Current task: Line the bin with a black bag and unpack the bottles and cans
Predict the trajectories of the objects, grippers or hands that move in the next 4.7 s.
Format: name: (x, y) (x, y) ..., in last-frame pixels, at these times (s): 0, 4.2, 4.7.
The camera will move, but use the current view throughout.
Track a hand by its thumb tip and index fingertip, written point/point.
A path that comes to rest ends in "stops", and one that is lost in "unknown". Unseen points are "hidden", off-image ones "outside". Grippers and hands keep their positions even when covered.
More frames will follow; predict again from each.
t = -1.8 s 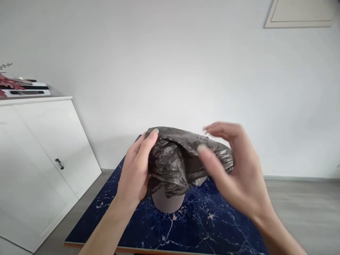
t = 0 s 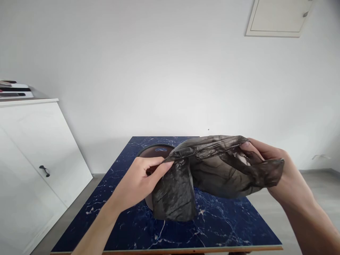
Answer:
brown plastic waste bin: (157, 174) (171, 187) (186, 196)
left hand: (174, 164)/(163, 184) (171, 178)/(175, 154) (168, 181)/(172, 155)

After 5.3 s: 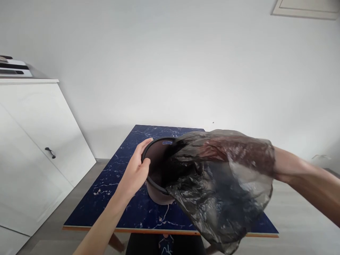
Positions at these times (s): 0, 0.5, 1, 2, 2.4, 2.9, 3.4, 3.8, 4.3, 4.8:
brown plastic waste bin: (163, 171) (168, 174) (168, 174) (168, 174) (168, 174) (168, 174) (173, 171) (189, 181) (216, 183) (193, 172)
black bin liner: (220, 181) (193, 161) (178, 151) (171, 164) (170, 164) (170, 165) (175, 164) (193, 176) (221, 179) (196, 167)
left hand: (149, 158)/(153, 139) (138, 143)/(143, 130) (163, 162)/(166, 172) (144, 143)/(146, 160) (156, 182)/(143, 148) (148, 194)/(140, 163) (170, 190)/(151, 163) (163, 204)/(157, 178) (160, 199)/(159, 185) (160, 199)/(160, 185)
right hand: (226, 144)/(207, 143) (173, 153)/(161, 149) (177, 139)/(170, 139) (179, 139)/(178, 146) (189, 165)/(190, 140) (195, 174)/(195, 149) (180, 179)/(183, 179) (201, 196)/(200, 193) (232, 200)/(231, 197) (197, 182)/(198, 181)

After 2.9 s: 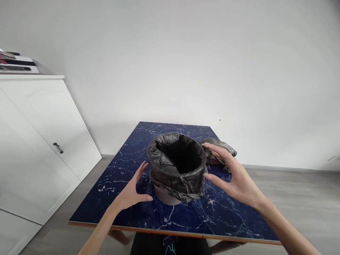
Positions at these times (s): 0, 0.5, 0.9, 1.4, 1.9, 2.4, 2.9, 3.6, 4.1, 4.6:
brown plastic waste bin: (174, 172) (179, 170) (198, 183) (228, 186) (201, 172) (169, 159) (169, 159) (174, 157) stops
black bin liner: (177, 165) (182, 163) (203, 177) (234, 182) (204, 167) (170, 153) (170, 153) (174, 151) stops
left hand: (152, 194)/(145, 161) (176, 191)/(156, 161) (168, 204)/(162, 177) (165, 198)/(164, 184) (165, 198)/(164, 184) (159, 189)/(150, 172) (158, 188)/(150, 172) (171, 182)/(158, 156) unknown
right hand: (205, 176)/(205, 148) (189, 181)/(192, 180) (213, 200)/(212, 197) (249, 207)/(248, 204) (208, 185)/(209, 183) (170, 167)/(167, 148) (197, 201)/(205, 183) (216, 198)/(213, 190) (214, 197)/(210, 192) (218, 197)/(214, 191)

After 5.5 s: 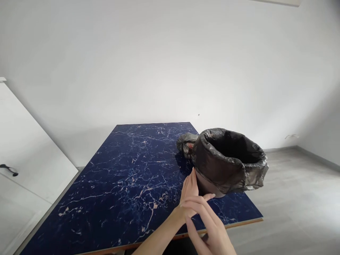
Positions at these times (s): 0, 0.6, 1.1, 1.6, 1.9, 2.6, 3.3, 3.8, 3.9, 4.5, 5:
black bag of bottles and cans: (188, 146) (188, 146) (180, 144) (176, 144) (170, 146) (167, 148) (169, 148) (168, 148) (168, 148) (161, 148) (142, 154)
left hand: (213, 198)/(197, 168) (143, 163)/(148, 163) (144, 166)/(148, 167) (144, 167)/(148, 168) (144, 167)/(148, 168) (145, 167)/(148, 168) (145, 167)/(149, 168) (145, 167)/(149, 168) (145, 167)/(149, 168) (146, 167)/(149, 169) (148, 172)/(149, 167)

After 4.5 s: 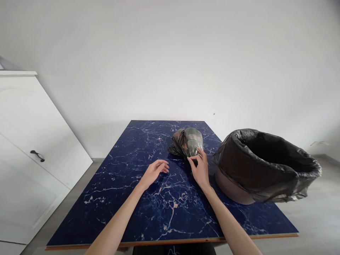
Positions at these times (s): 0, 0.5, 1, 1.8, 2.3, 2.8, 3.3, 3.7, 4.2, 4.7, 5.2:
black bag of bottles and cans: (187, 144) (170, 148) (167, 149) (165, 173) (166, 190) (162, 202) (169, 196) (163, 187) (173, 183) (177, 185) (194, 184)
left hand: (167, 162)/(169, 164) (168, 167)/(169, 162) (166, 165)/(169, 166) (161, 144)/(162, 144) (167, 180)/(166, 179) (163, 177)/(168, 171) (152, 153)/(150, 155) (156, 140)/(152, 143) (145, 146)/(138, 142) (153, 148)/(147, 141) (184, 214)/(187, 193)
right hand: (190, 158)/(190, 160) (181, 162)/(180, 163) (181, 162)/(180, 160) (211, 171)/(210, 164) (173, 180)/(173, 180) (178, 188)/(179, 191) (197, 200)/(201, 205) (187, 219)/(187, 212) (194, 187)/(194, 182) (194, 175)/(197, 174) (210, 196)/(209, 197)

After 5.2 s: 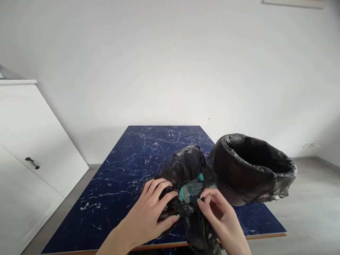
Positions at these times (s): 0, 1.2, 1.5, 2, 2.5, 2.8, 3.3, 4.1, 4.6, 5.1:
black bag of bottles and cans: (186, 186) (168, 183) (166, 179) (159, 177) (163, 183) (153, 190) (151, 181) (154, 181) (158, 180) (160, 177)
clear water bottle with teal cap: (191, 191) hidden hidden (172, 195) (127, 223) (78, 180) (16, 182) (110, 151) stops
left hand: (176, 214)/(180, 194) (151, 195)/(155, 189) (159, 198)/(158, 188) (173, 209)/(161, 171) (146, 218)/(136, 187) (95, 169)/(77, 169) (6, 170)/(15, 177) (118, 146)/(107, 144) (112, 162)/(99, 159) (172, 193)/(177, 181)
right hand: (200, 196)/(200, 198) (192, 205)/(190, 195) (190, 202)/(190, 199) (183, 201)/(178, 190) outside/(153, 233) (168, 247)/(158, 230) (181, 221)/(180, 200) (171, 215)/(158, 197) (179, 206)/(173, 190) (190, 187)/(187, 178)

